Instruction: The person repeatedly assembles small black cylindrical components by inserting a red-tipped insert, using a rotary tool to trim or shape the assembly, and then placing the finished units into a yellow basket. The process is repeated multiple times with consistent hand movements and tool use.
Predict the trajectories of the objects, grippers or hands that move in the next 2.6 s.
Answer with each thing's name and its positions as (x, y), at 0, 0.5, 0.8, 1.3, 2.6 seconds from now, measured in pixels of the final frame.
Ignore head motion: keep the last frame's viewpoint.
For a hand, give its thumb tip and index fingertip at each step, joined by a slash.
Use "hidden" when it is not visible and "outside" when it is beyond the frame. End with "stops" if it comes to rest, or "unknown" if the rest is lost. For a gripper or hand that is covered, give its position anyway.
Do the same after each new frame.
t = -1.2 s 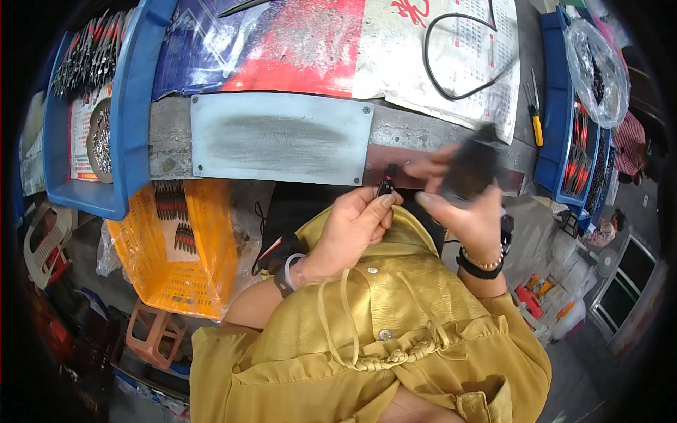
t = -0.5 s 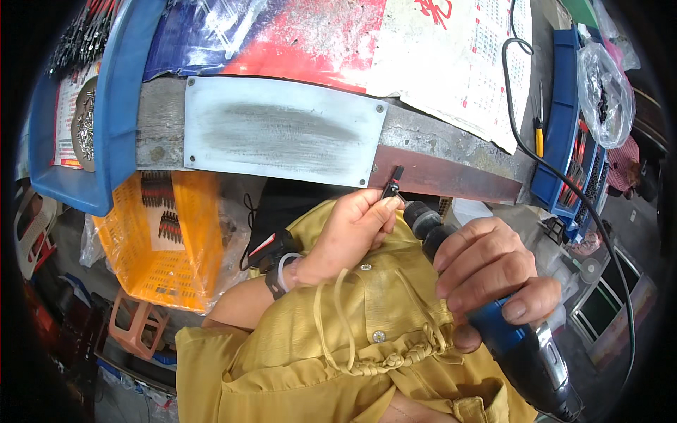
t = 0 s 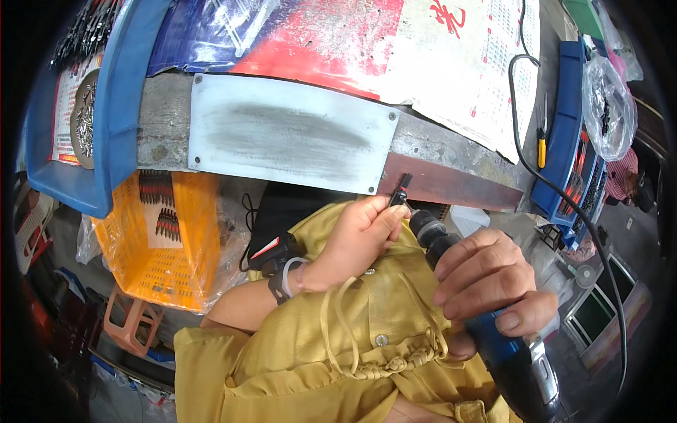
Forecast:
blue and black corded rotary tool: (484, 315) (492, 310) (498, 301) (515, 305) (516, 293)
left hand: (399, 209)/(408, 220) (400, 214)/(407, 226) (402, 214)/(401, 232) (400, 211)/(406, 220) (400, 209)/(407, 218)
right hand: (440, 350)/(497, 321) (444, 337)/(499, 302) (452, 332)/(505, 289) (473, 343)/(540, 298) (476, 329)/(526, 274)

